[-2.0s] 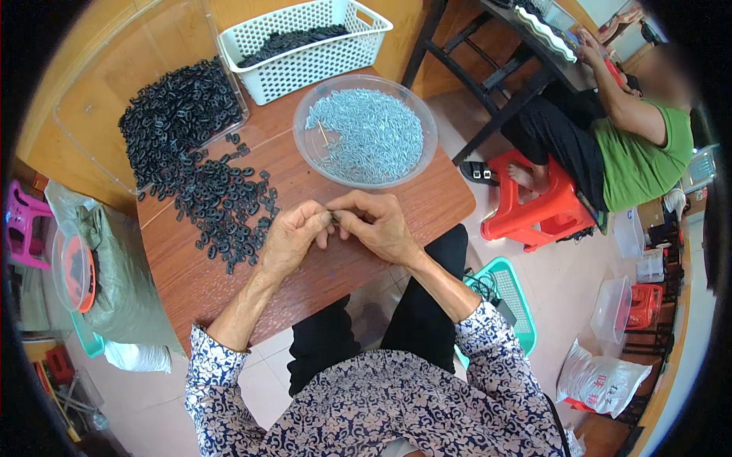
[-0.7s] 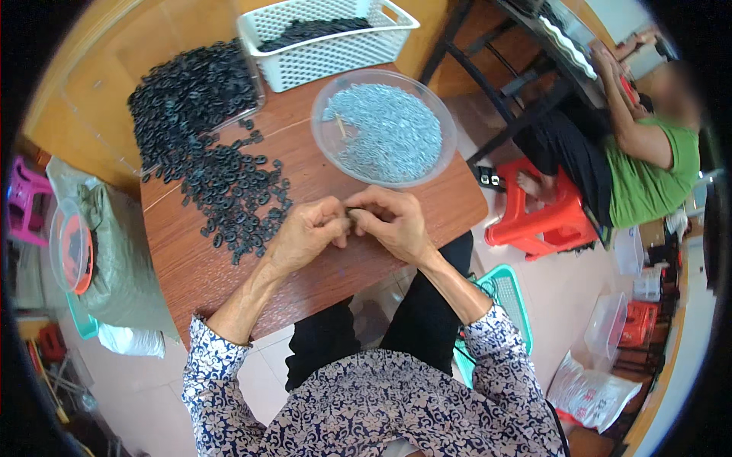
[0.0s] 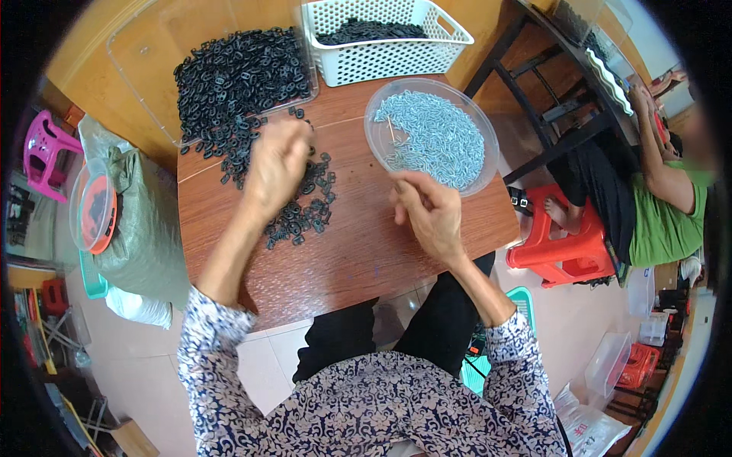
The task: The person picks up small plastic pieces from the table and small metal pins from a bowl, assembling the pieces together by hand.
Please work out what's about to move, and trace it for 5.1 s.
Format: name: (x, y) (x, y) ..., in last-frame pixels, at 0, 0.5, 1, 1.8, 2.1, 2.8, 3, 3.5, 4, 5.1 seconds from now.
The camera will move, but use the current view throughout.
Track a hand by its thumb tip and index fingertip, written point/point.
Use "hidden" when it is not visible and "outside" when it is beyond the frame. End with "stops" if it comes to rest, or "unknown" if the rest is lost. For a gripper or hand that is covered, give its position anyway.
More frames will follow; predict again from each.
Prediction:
left hand: (300, 143)/(305, 139) (289, 140)/(291, 136) (292, 119)/(300, 118) (295, 154)/(294, 152) (305, 146)/(304, 144) (376, 187)/(382, 196) (374, 188)/(382, 196) (376, 195)/(384, 195) (379, 199)/(386, 199) (384, 205)/(388, 205)
right hand: (396, 188)/(389, 178) (408, 211)/(400, 206) (404, 212)/(398, 210) (401, 215)/(396, 212) (400, 215)/(394, 211) (390, 195)/(385, 182) (388, 200)/(384, 186) (397, 198)/(392, 198) (395, 198)/(390, 199) (393, 136)/(393, 135)

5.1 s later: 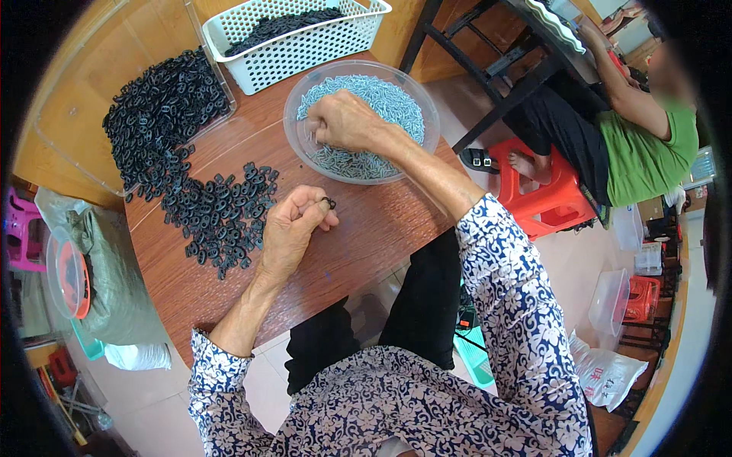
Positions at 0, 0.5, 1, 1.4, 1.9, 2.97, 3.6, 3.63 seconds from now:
right hand: (325, 128)/(325, 127) (326, 117)/(322, 117) (313, 124)/(316, 122) (323, 122)/(320, 122) (307, 133)/(307, 132) (302, 136)/(307, 133) (316, 136)/(316, 131) (313, 142)/(314, 138)

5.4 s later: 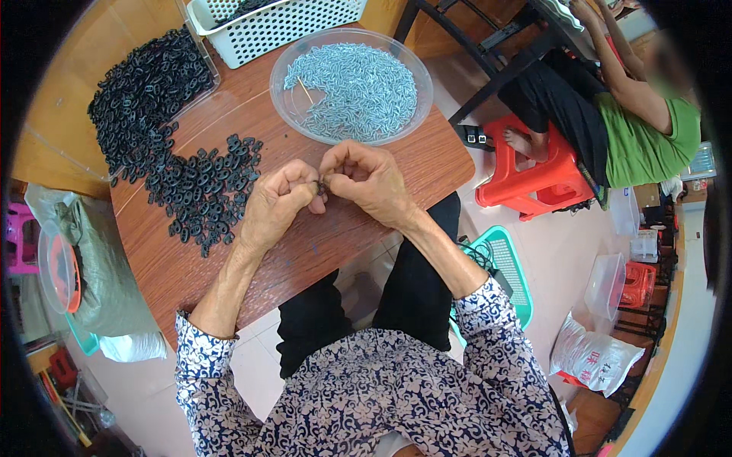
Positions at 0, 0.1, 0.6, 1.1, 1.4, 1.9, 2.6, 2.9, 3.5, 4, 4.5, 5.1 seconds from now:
small black plastic insert: (319, 186) (320, 187) (321, 183) (320, 180) (319, 183) (319, 173) (322, 176) (323, 169) (334, 165) (322, 178) (315, 177) (315, 176)
black oval plastic buckle frame: hidden hidden hidden hidden hidden hidden (236, 140) (269, 151) (321, 172) (309, 170) (303, 165) (304, 165)
left hand: (311, 190)/(316, 192) (311, 189)/(318, 193) (313, 184)/(318, 187) (314, 184)/(315, 185) (312, 187)/(318, 185) (313, 180)/(319, 179) (230, 148)/(228, 143) (260, 159)/(266, 157) (311, 179)/(318, 177) (301, 168)/(309, 165) (293, 158)/(301, 150) (297, 160)/(300, 159)
right hand: (326, 184)/(323, 175) (326, 185)/(324, 177) (324, 177)/(321, 175) (323, 170)/(324, 177) (320, 175)/(320, 179) (323, 177)/(324, 179) (323, 182)/(321, 180) (329, 176)/(323, 171) (335, 165)/(322, 166) (326, 178)/(316, 173) stops

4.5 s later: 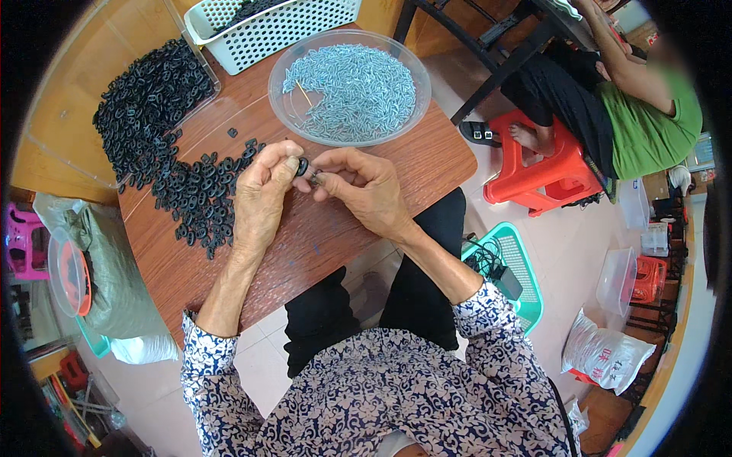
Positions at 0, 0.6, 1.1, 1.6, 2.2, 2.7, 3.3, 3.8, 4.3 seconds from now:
black oval plastic buckle frame: (302, 167) (303, 167) (303, 167) (305, 168) (312, 168) (312, 165) (314, 168) (313, 171) (314, 175)
left hand: (292, 161)/(300, 152) (296, 162)/(299, 162) (292, 157)/(301, 158) (299, 162)/(302, 163) (308, 172)/(317, 173) (306, 172)/(316, 179) (301, 170)/(310, 181) (302, 169)/(310, 183) (303, 173)/(308, 190)
right hand: (320, 180)/(313, 170) (320, 181)/(314, 167) (321, 180)/(315, 168) (321, 180)/(314, 167) (325, 176)/(317, 160) (325, 178)/(320, 162) (323, 179)/(318, 161) (322, 182)/(313, 163) (313, 196)/(306, 162)

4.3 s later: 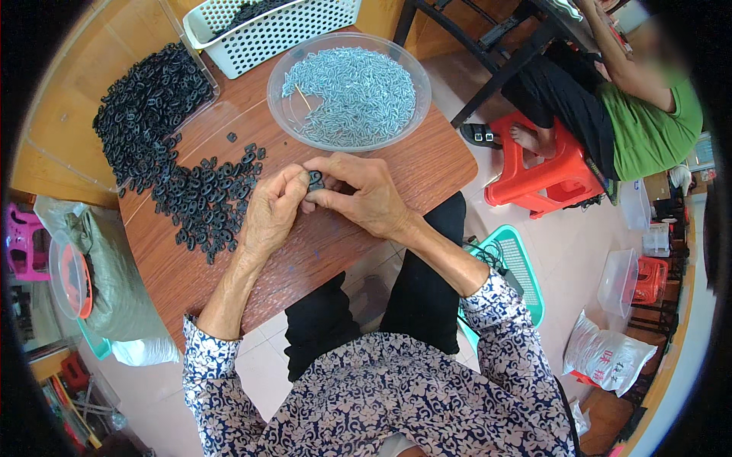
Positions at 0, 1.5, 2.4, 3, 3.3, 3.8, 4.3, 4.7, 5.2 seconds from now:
black oval plastic buckle frame: (315, 179) (314, 180) outside hidden hidden hidden hidden hidden hidden
small square black plastic insert: (232, 137) (232, 137) (232, 137) (232, 137) (232, 137) (253, 151) (278, 167) (300, 181) (301, 182)
left hand: (303, 178)/(308, 194) (302, 176)/(305, 199) (311, 178)/(320, 193) (221, 170)/(221, 161) (222, 148)/(224, 143) (231, 136)/(228, 136) (239, 137)/(233, 145) (296, 176)/(296, 161) (291, 180)/(300, 180)
right hand: (313, 200)/(306, 166) (314, 196)/(309, 175) (282, 14)/(286, 14) (331, 178)/(324, 174) (331, 182)/(325, 178) (330, 183)/(323, 180) (329, 184)/(323, 179) (308, 181)/(299, 173) (310, 187)/(306, 182)

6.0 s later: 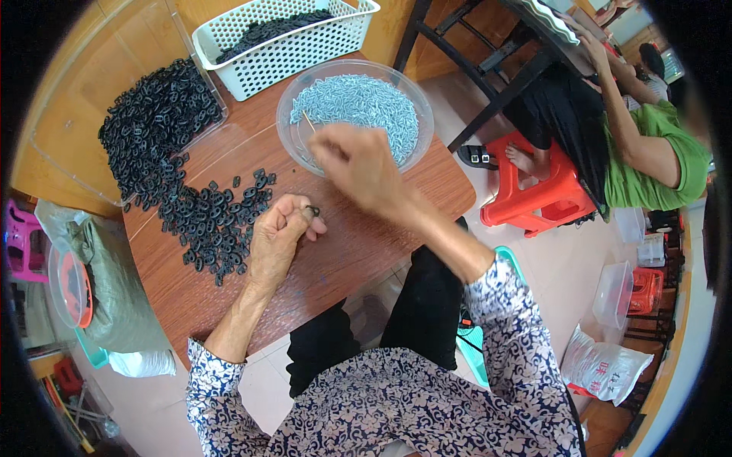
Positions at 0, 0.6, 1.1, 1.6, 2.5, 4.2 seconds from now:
left hand: (306, 213)/(314, 212) (310, 213)/(317, 215) (312, 212)/(318, 213) (304, 213)/(314, 215) (314, 224)/(318, 228) (315, 219)/(318, 220)
right hand: (315, 155)/(316, 155) (301, 132)/(305, 131) (303, 135)/(303, 129) (341, 222)/(333, 222) (327, 215)/(324, 205) (320, 209)/(321, 213)

